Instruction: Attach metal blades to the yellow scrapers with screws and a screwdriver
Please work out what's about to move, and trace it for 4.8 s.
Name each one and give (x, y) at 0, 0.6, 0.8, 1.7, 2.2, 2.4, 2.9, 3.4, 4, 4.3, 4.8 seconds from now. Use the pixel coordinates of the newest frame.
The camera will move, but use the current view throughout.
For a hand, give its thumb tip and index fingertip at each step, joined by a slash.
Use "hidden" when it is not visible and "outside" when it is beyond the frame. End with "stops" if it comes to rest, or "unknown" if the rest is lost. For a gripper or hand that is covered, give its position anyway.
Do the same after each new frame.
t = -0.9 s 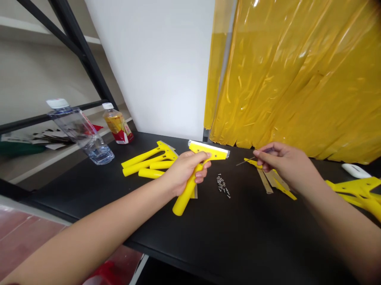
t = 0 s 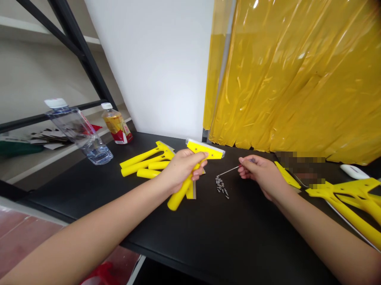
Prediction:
yellow scraper with metal blade: (190, 174) (191, 172) (191, 172) (195, 186) (195, 185) (195, 185) (194, 183) (192, 179) stops
small screwdriver: (241, 165) (239, 166) (240, 164) (249, 159) (249, 159) (249, 162) (249, 167) (240, 167) stops
small silver screw: hidden (216, 176) (218, 173) (219, 166) (218, 166) (218, 166) (217, 165) (213, 157) stops
left hand: (209, 153)/(202, 164) (210, 153)/(203, 164) (211, 153)/(202, 164) (216, 166)/(212, 170) (215, 166)/(211, 170) (215, 166)/(211, 169) (219, 164)/(210, 174) (212, 158)/(206, 172) stops
right hand: (238, 157)/(241, 164) (237, 158)/(239, 164) (238, 156)/(241, 162) (250, 153)/(251, 155) (249, 154)/(251, 155) (248, 159)/(249, 160) (249, 167)/(250, 167) (241, 172)/(247, 172) (241, 170)/(246, 167) (240, 173)/(244, 169) (239, 173)/(244, 171)

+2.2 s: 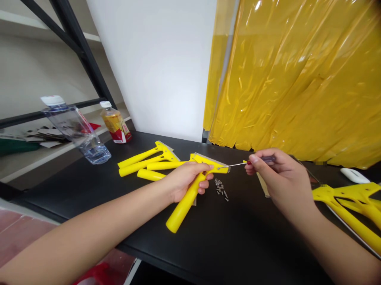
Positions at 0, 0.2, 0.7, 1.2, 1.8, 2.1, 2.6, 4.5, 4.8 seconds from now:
yellow scraper with metal blade: (194, 188) (194, 187) (194, 185) (192, 182) (190, 180) stops
small screwdriver: (250, 162) (250, 165) (250, 170) (241, 170) (239, 170) (239, 169) (239, 170) (311, 136) hidden
small silver screw: (218, 169) (218, 169) (217, 167) (214, 160) stops
left hand: (215, 168)/(211, 172) (215, 168)/(211, 171) (219, 166)/(210, 177) (212, 160)/(206, 174) (211, 159)/(204, 174) (211, 160)/(204, 174) (211, 161)/(203, 174) (209, 156)/(202, 169) (211, 157)/(202, 169)
right hand: (250, 157)/(252, 158) (249, 162)/(250, 163) (250, 170)/(251, 170) (242, 175)/(247, 175) (242, 173)/(247, 171) (240, 176)/(245, 172) (239, 176)/(244, 174) (296, 136)/(289, 133) (297, 133)/(301, 139)

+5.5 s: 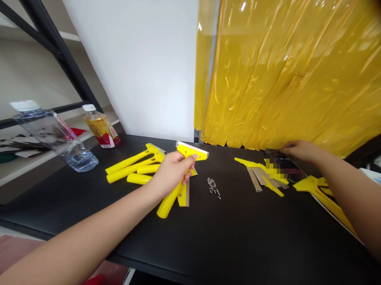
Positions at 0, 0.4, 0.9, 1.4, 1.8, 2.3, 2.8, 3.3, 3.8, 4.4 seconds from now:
yellow scraper with metal blade: (180, 178) (183, 178) (183, 174) (182, 176) (181, 175) (189, 177) (198, 187) (194, 184) stops
small silver screw: (199, 156) (203, 157) (201, 152) (202, 153) (201, 154) (211, 159) (222, 181) (219, 176) stops
left hand: (198, 156)/(191, 168) (196, 159)/(196, 163) (197, 152)/(195, 155) (197, 152)/(195, 156) (196, 151)/(194, 154) (202, 156)/(203, 164) (214, 173)/(214, 182) (212, 171)/(209, 179) (213, 169)/(209, 169) (211, 167)/(208, 168)
right hand: (281, 146)/(282, 146) (247, 139)/(245, 139) (216, 175)/(210, 176) (216, 177)/(208, 181) (215, 178)/(207, 181) (213, 172)/(209, 175) (208, 161)/(208, 169) (214, 156)/(205, 163) stops

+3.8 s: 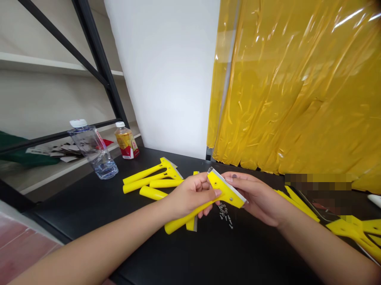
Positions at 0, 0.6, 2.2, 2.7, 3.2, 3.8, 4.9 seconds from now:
yellow scraper with metal blade: (204, 205) (206, 205) (203, 199) (201, 198) (200, 197) (201, 195) (200, 203)
small screwdriver: (233, 177) (233, 178) hidden hidden (247, 179) (237, 183) (251, 167)
small silver screw: (231, 199) (233, 201) (231, 189) (228, 185) (226, 184) (226, 182) (227, 189)
small silver screw: hidden hidden hidden hidden hidden (222, 204) (229, 186)
left hand: (225, 191)/(221, 190) (223, 188)/(220, 189) (220, 180)/(214, 182) (217, 177)/(211, 180) (216, 176)/(210, 179) (216, 175)/(210, 177) (215, 181)/(212, 185)

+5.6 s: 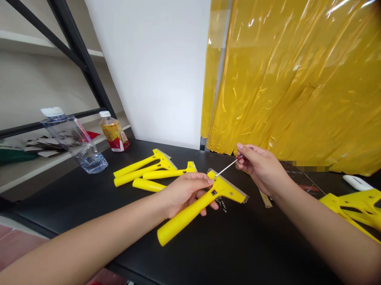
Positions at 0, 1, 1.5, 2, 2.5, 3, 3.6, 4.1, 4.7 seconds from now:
yellow scraper with metal blade: (199, 204) (198, 203) (196, 203) (192, 198) (192, 194) (190, 191) (190, 191) (189, 188) (187, 186)
small screwdriver: (238, 158) (238, 162) (236, 168) (222, 172) (224, 168) stops
small silver screw: (215, 177) (214, 178) (213, 179) (206, 172) (205, 170) (203, 167) (202, 165) (201, 164) (200, 161)
left hand: (217, 182)/(215, 186) (216, 180)/(213, 187) (217, 179)/(212, 186) (210, 173)/(208, 177) (208, 171)/(207, 174) (207, 168)/(206, 172) (205, 167)/(203, 171) (204, 166)/(202, 169) (203, 162)/(200, 167)
right hand: (237, 144)/(241, 155) (233, 152)/(236, 162) (229, 162)/(232, 168) (225, 176)/(226, 181) (226, 174)/(228, 173) (226, 173)/(229, 173) (225, 171)/(230, 175) (225, 172)/(232, 177) (224, 170)/(233, 178)

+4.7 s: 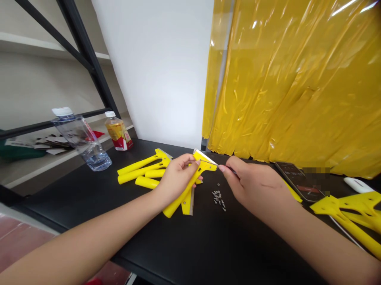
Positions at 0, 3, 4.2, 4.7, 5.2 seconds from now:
yellow scraper with metal blade: (188, 184) (155, 173) stops
small screwdriver: (223, 166) (312, 169) hidden (263, 191) (254, 197)
yellow scraper handle without blade: (348, 226) (275, 184) (202, 194) (203, 195) (203, 198)
yellow clamp plate: hidden (254, 176) (248, 192) (257, 213) (257, 213)
metal blade strip: (262, 196) (262, 196) (262, 196) (267, 197) (250, 192)
left hand: (204, 161)/(201, 166) (229, 193)/(229, 168) (217, 172)/(212, 179) (219, 175)/(214, 182) (223, 178)/(214, 185)
right hand: (224, 170)/(233, 178) (270, 169)/(273, 171) (266, 190)/(250, 190) (267, 193)/(260, 196) (258, 194)/(251, 193)

